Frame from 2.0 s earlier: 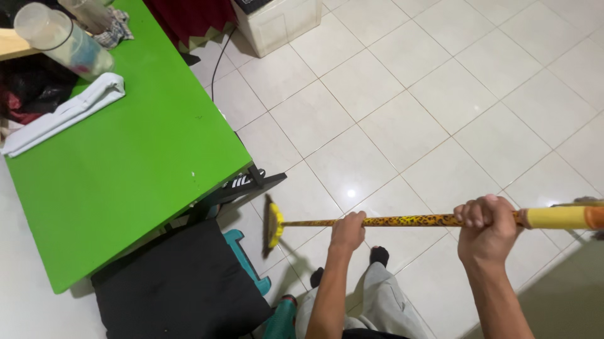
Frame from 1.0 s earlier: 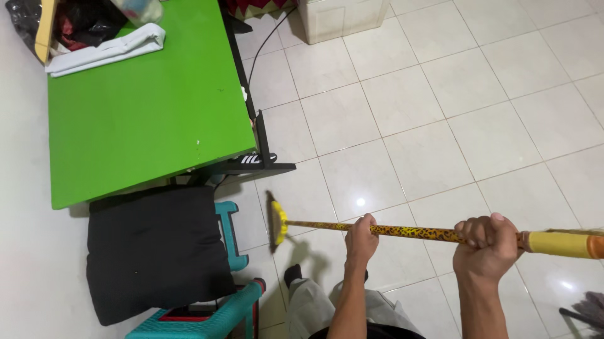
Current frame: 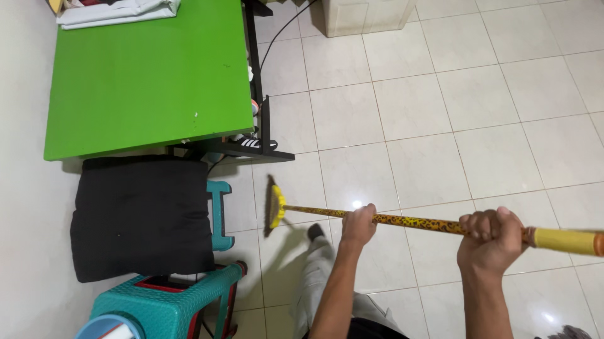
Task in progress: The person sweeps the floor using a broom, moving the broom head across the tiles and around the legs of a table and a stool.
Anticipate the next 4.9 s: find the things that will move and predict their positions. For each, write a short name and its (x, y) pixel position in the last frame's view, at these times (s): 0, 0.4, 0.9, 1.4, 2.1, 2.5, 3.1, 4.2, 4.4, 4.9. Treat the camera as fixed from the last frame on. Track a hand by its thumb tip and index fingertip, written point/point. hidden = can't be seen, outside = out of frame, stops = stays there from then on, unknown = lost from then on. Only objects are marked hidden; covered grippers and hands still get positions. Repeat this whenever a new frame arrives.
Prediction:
yellow broom with leopard-print handle: (404, 221) (365, 222) (397, 199) (396, 184) (366, 163) (356, 159) (384, 105) (388, 104) (385, 102) (371, 137)
left hand: (373, 217)/(372, 215) (337, 229)/(334, 222) (365, 211)/(359, 206) (365, 202)/(361, 197) (345, 194)/(342, 192) (343, 188)/(337, 188) (367, 134)/(362, 134) (368, 133)/(361, 133) (369, 134)/(354, 130) (352, 167)/(347, 174)
right hand: (502, 210)/(497, 239) (428, 199)/(428, 218) (467, 163)/(473, 185) (465, 139)/(478, 161) (398, 97)/(411, 107) (376, 97)/(392, 107) (424, 23)/(435, 33) (428, 28)/(447, 42) (428, 15)/(447, 29) (400, 70)/(416, 78)

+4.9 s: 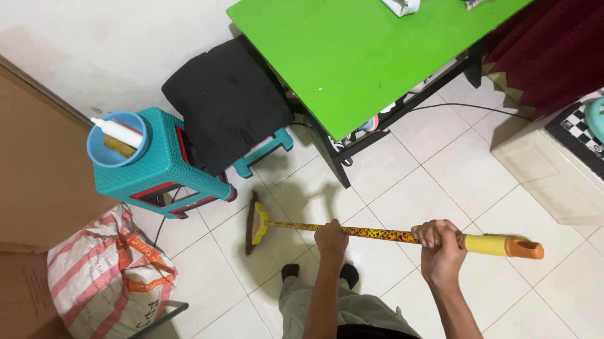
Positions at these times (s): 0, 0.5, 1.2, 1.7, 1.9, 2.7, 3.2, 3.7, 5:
yellow broom with leopard-print handle: (373, 234) (422, 230) (400, 235) (425, 227) (391, 231) (425, 237) (384, 264) (390, 294) (354, 285)
left hand: (347, 232)/(337, 231) (410, 236)/(405, 226) (390, 232)/(391, 229) (413, 230)/(416, 226) (381, 231)/(378, 228) (408, 241)/(403, 236) (375, 261)/(374, 259) (379, 290)/(378, 282) (343, 278)/(343, 269)
right hand: (440, 223)/(442, 245) (511, 223)/(512, 246) (469, 229)/(469, 243) (523, 219)/(523, 240) (467, 216)/(470, 239) (511, 227)/(509, 248) (461, 277)/(456, 294) (486, 337)/outside (424, 321)/(414, 338)

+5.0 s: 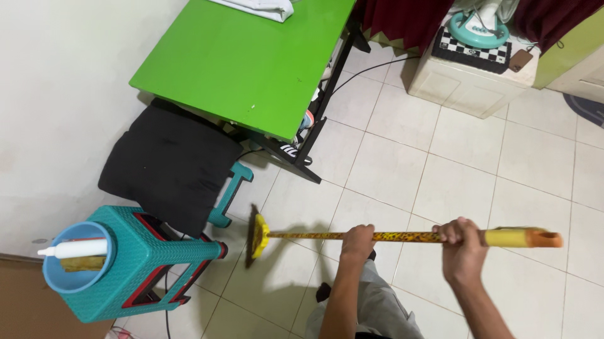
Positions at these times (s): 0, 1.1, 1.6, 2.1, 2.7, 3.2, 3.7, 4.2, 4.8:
yellow broom with leopard-print handle: (389, 236) (393, 244) (421, 243) (399, 240) (407, 239) (366, 248) (404, 240) (382, 234) (457, 176)
left hand: (375, 242)/(370, 235) (379, 243)/(374, 247) (405, 230)/(397, 237) (382, 244)/(379, 243) (394, 238)/(388, 239) (357, 247)/(350, 250) (389, 244)/(382, 241) (370, 242)/(363, 238) (432, 187)/(425, 185)
right hand: (461, 219)/(463, 236) (472, 229)/(470, 242) (496, 238)/(492, 259) (476, 219)/(478, 235) (486, 218)/(488, 237) (424, 223)/(431, 239) (478, 215)/(487, 236) (432, 205)/(437, 220) (533, 137)/(542, 157)

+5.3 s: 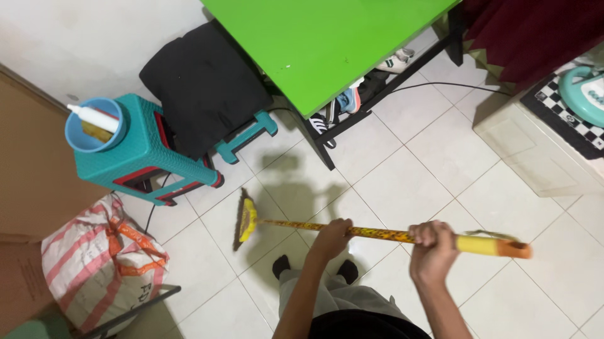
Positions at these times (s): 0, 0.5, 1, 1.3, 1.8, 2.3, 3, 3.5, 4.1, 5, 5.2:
yellow broom with leopard-print handle: (368, 233) (386, 223) (408, 200) (368, 210) (352, 212) (344, 215) (337, 210) (334, 201) (417, 145) (426, 134) (438, 126)
left hand: (354, 236)/(348, 234) (368, 219)/(367, 217) (387, 206)/(382, 202) (353, 215)/(346, 213) (337, 218)/(331, 215) (332, 218)/(328, 215) (328, 218)/(324, 215) (327, 206)/(321, 205) (399, 160)/(394, 156) (403, 150)/(402, 145) (414, 144)/(410, 141)
right hand: (434, 222)/(436, 241) (447, 217)/(449, 237) (486, 180)/(486, 196) (429, 184)/(427, 196) (385, 197)/(387, 202) (394, 191)/(393, 213) (393, 185)/(391, 198) (375, 177)/(379, 195) (490, 96)/(499, 117) (483, 89)/(497, 105) (512, 69)/(523, 91)

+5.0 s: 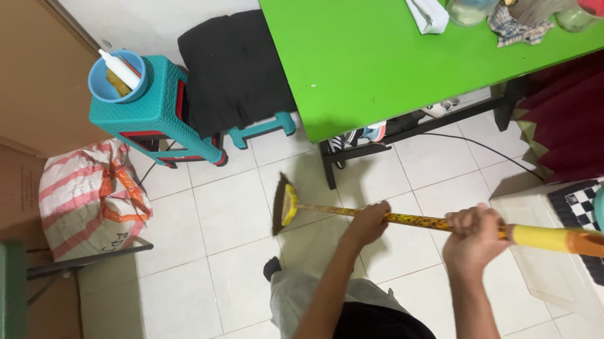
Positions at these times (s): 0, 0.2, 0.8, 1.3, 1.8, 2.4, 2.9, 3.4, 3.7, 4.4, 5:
yellow broom with leopard-print handle: (408, 219) (422, 216) (373, 219) (426, 204) (373, 211) (437, 217) (394, 224) (342, 232) (348, 270) (345, 308) (343, 321)
left hand: (385, 219)/(385, 214) (398, 218)/(396, 213) (353, 222)/(351, 219) (400, 205)/(399, 202) (352, 216)/(350, 212) (410, 216)/(407, 213) (367, 218)/(367, 216) (328, 219)/(332, 218) (333, 255)/(337, 248) (331, 287)/(334, 281) (333, 295)/(336, 288)
right hand: (475, 208)/(481, 232) (511, 203)/(512, 230) (423, 201)/(430, 221) (512, 186)/(512, 209) (439, 189)/(426, 203) (525, 203)/(526, 234) (475, 232)/(468, 253) (389, 257)/(379, 273) (400, 311)/(384, 326) outside outside

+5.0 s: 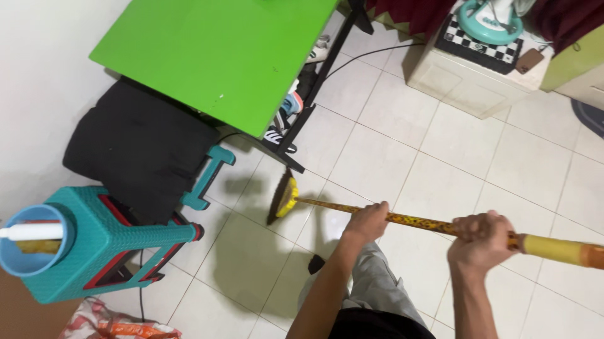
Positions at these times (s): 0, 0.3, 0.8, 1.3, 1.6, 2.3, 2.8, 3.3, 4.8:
yellow broom with leopard-print handle: (411, 221) (440, 226) (407, 221) (385, 218) (423, 216) (389, 205) (377, 192) (381, 177) (333, 187)
left hand: (385, 220)/(382, 214) (412, 226)/(409, 219) (370, 222)/(378, 214) (359, 222)/(357, 215) (394, 215)/(394, 211) (359, 213)/(360, 211) (354, 203)/(357, 199) (361, 191)/(361, 186) (321, 205)/(322, 202)
right hand: (490, 216)/(486, 239) (538, 222)/(533, 248) (493, 207)/(495, 231) (448, 205)/(453, 226) (504, 210)/(508, 240) (449, 175)/(452, 187) (420, 156)/(436, 171) (425, 130)/(440, 146) (357, 142)/(374, 154)

